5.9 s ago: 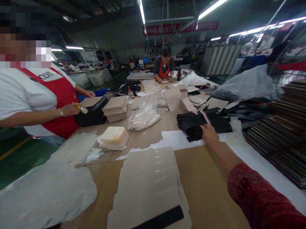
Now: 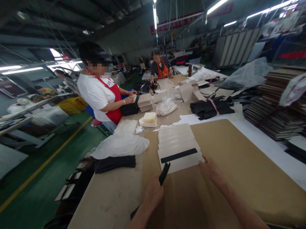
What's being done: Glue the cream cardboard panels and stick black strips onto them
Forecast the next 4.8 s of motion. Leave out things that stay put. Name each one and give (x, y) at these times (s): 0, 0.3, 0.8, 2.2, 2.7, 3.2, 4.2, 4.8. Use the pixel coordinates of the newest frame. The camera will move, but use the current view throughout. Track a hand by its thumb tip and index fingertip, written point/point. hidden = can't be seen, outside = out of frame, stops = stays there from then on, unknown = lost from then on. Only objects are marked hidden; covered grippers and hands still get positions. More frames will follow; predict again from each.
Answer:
bundle of black strips: (154, 188) (155, 184) (152, 211) hidden outside outside outside outside
cream cardboard panel with black stripe: (181, 157) (180, 156) (182, 176) outside stops
left hand: (161, 184)/(161, 176) (163, 177)/(164, 169) (162, 203)/(164, 190) unknown
right hand: (202, 161)/(201, 156) (199, 159)/(200, 154) (203, 190)/(204, 180) unknown

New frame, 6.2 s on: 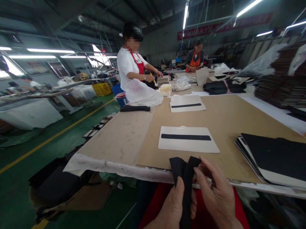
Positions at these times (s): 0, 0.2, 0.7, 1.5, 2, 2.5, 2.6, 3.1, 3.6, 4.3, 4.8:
bundle of black strips: (183, 184) (183, 185) (185, 188) (183, 187) (179, 184) (174, 180) (163, 176) (155, 140) stops
black strip: hidden hidden (200, 177) (199, 185) (214, 177) (213, 175) (227, 163) (199, 121) (184, 128) (170, 129) (170, 129)
left hand: (180, 175)/(197, 201) (180, 176)/(196, 200) (195, 187)/(200, 195) (183, 178)/(197, 190) unknown
right hand: (198, 171)/(199, 160) (198, 174)/(200, 162) (206, 179)/(206, 169) (207, 178)/(207, 167) (212, 170)/(204, 162) (215, 166)/(208, 167) (221, 158)/(216, 159) (184, 118)/(185, 119) (168, 127)/(167, 128) (169, 128)/(168, 129) (169, 129)/(167, 129)

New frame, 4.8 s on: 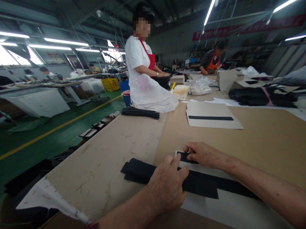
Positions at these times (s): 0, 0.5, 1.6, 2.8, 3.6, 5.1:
bundle of black strips: (168, 179) (162, 175) (157, 175) (160, 172) (153, 181) (161, 156)
cream cardboard panel with black stripe: (222, 188) (222, 188) (222, 188) (222, 188) (227, 195) hidden
black strip: (191, 158) (210, 160) (211, 162) (214, 163) (214, 165) outside
left hand: (187, 191)/(185, 173) (183, 187)/(185, 172) (175, 184)/(184, 170) (190, 175)/(192, 158) (177, 188)/(179, 172) (182, 158)/(185, 150)
right hand: (190, 158)/(186, 155) (247, 171)/(240, 167) (257, 171)/(256, 168) (259, 183)/(236, 165) (263, 177)/(257, 172) outside

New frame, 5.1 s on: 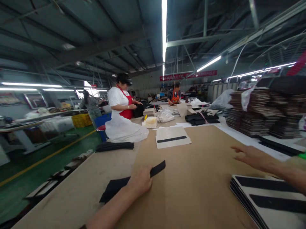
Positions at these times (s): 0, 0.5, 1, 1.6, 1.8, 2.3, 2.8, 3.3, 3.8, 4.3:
bundle of black strips: (132, 182) (148, 155) (128, 197) outside outside outside outside outside outside outside
cream cardboard panel with black stripe: (173, 140) (172, 139) (172, 169) (177, 217) stops
black strip: hidden hidden hidden hidden hidden outside outside (176, 194) (151, 193) (149, 195)
left hand: (150, 178)/(152, 171) (164, 149)/(161, 148) (153, 196)/(153, 189) outside outside outside outside outside/(141, 220) outside/(140, 217) outside/(139, 220)
right hand: (234, 155)/(231, 150) (185, 144)/(188, 144) (196, 189)/(196, 182) outside outside/(168, 216) outside (199, 181)/(203, 188) (148, 188)/(150, 189) (145, 192)/(145, 193) (145, 194)/(146, 193)

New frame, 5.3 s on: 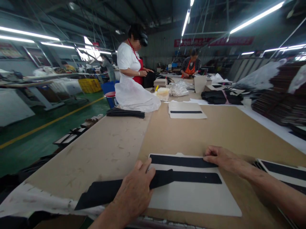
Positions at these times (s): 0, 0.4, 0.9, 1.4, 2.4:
left hand: (148, 188)/(154, 174) (146, 187)/(154, 172) (146, 187)/(154, 173) (154, 180)/(158, 162) (151, 176)/(152, 163)
right hand: (205, 159)/(209, 160) (206, 156)/(209, 159) (205, 157)/(208, 159) (206, 157)/(207, 163) (229, 181)/(219, 173)

